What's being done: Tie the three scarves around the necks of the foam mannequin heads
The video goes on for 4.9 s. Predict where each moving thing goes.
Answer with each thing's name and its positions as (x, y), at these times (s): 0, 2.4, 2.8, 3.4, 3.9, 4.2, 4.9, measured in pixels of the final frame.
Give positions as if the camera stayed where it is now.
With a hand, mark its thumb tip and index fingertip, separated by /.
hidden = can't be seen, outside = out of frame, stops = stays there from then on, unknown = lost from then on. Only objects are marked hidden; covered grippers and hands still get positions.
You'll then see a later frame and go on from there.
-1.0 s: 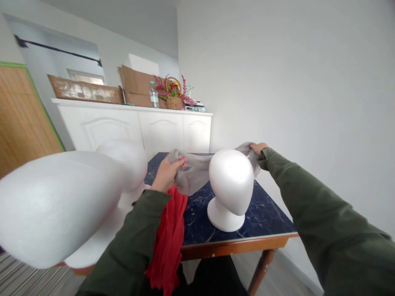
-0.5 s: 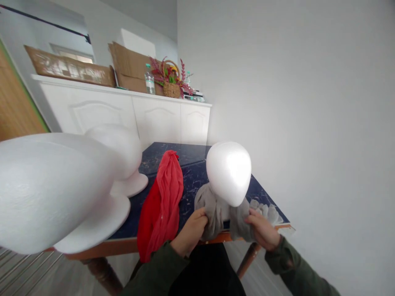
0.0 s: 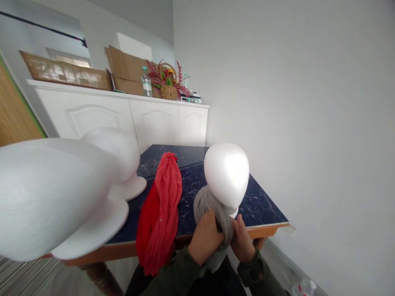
white foam mannequin head: (226, 181) (226, 181) (226, 182) (256, 140) (240, 149) stops
gray scarf: (216, 215) (219, 220) (219, 206) (258, 182) (248, 178) (248, 178) (233, 173)
left hand: (224, 230)/(224, 217) (210, 224)/(209, 214) (220, 224)/(213, 202) (250, 175)/(243, 161) (235, 176)/(231, 166) (234, 176)/(230, 167) (222, 194)/(223, 194)
right hand: (233, 216)/(219, 218) (240, 234)/(245, 215) (218, 217)/(230, 198) (246, 166)/(256, 157) (237, 170)/(243, 160) (246, 192)/(249, 177) (227, 195)/(226, 188)

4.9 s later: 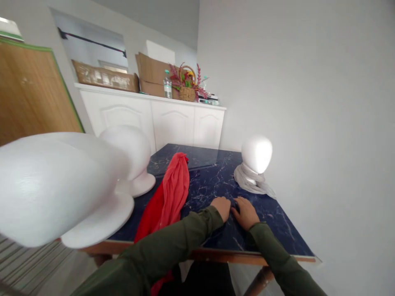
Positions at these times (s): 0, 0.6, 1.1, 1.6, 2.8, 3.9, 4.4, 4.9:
white foam mannequin head: (65, 191) (65, 191) (65, 194) (110, 186) (218, 188) (200, 197) stops
coral pink scarf: (174, 189) (174, 189) (174, 189) (174, 189) (173, 196) (222, 220) (175, 192) (218, 148)
left hand: (231, 205)/(231, 205) (100, 253)/(93, 256) (87, 222)/(77, 207) (120, 228)/(117, 204) (164, 214)/(163, 216) (157, 228)/(160, 220) unknown
right hand: (236, 206)/(235, 198) (215, 214)/(214, 212) (105, 233)/(130, 193) (118, 240)/(140, 195) (217, 230)/(231, 214) (199, 293)/(205, 278) (218, 111)/(212, 112) (251, 143)/(250, 141)

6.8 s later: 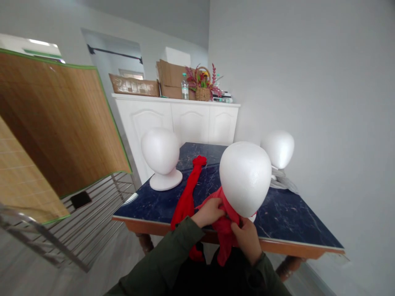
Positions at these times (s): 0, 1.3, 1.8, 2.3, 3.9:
white foam mannequin head: (244, 183) (244, 183) (268, 175) (307, 183) (304, 182)
coral pink scarf: (225, 217) (225, 218) (246, 208) (280, 212) (258, 201)
bright red scarf: (186, 201) (186, 201) (186, 201) (186, 201) (202, 206)
left hand: (225, 214)/(227, 210) (209, 218)/(206, 204) unknown
right hand: (232, 221)/(228, 218) (249, 217)/(259, 200) (261, 212)/(266, 198) (298, 213)/(302, 205) (209, 189)/(202, 193)

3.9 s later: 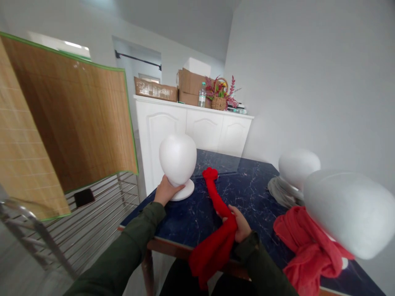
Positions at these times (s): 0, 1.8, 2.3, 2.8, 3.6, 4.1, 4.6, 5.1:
white foam mannequin head: (178, 164) (235, 201) stops
bright red scarf: (221, 226) (252, 245) (254, 239) (256, 250) (203, 246) (227, 262) (224, 265) (228, 255)
left hand: (183, 184)/(169, 173) (214, 176)/(215, 177) (195, 196)/(192, 191) (158, 227)/(166, 219) unknown

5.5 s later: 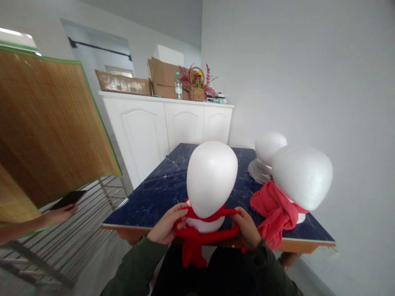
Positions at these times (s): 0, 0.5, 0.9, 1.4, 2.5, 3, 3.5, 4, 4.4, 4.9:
white foam mannequin head: (211, 184) (206, 190) (172, 186) (172, 186) (172, 186) (182, 185) (192, 184) (222, 182) (226, 184) (221, 182)
bright red scarf: (204, 232) (195, 249) (189, 232) (192, 235) (199, 236) (203, 228) (215, 225) (213, 224) (216, 219) (213, 220)
left hand: (188, 210)/(188, 210) (185, 234)/(188, 228) (185, 234)/(187, 223) (189, 270)/(199, 258) (168, 255)/(168, 258) unknown
right hand: (230, 214)/(233, 215) (223, 227)/(220, 223) (194, 230)/(189, 232) (194, 216)/(192, 221) (202, 218)/(206, 225) (204, 243)/(203, 244) (211, 225)/(213, 214) (212, 219)/(216, 206) (214, 218)/(216, 207) (218, 215)/(225, 201)

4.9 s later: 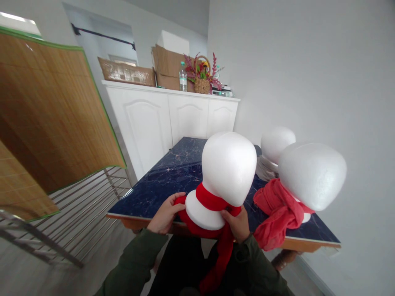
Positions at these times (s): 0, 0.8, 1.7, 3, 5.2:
white foam mannequin head: (225, 178) (216, 178) (205, 173) (211, 174) (321, 199)
bright red scarf: (216, 215) (212, 211) (211, 216) (220, 216) (291, 246)
left hand: (187, 206)/(185, 194) (194, 189)/(198, 178) (194, 205)/(193, 197) (206, 206)/(200, 185) (289, 231)/(278, 201)
right hand: (221, 210)/(228, 197) (211, 212)/(222, 198) (215, 202)/(217, 206) (249, 218)/(253, 207) (301, 223)/(301, 213)

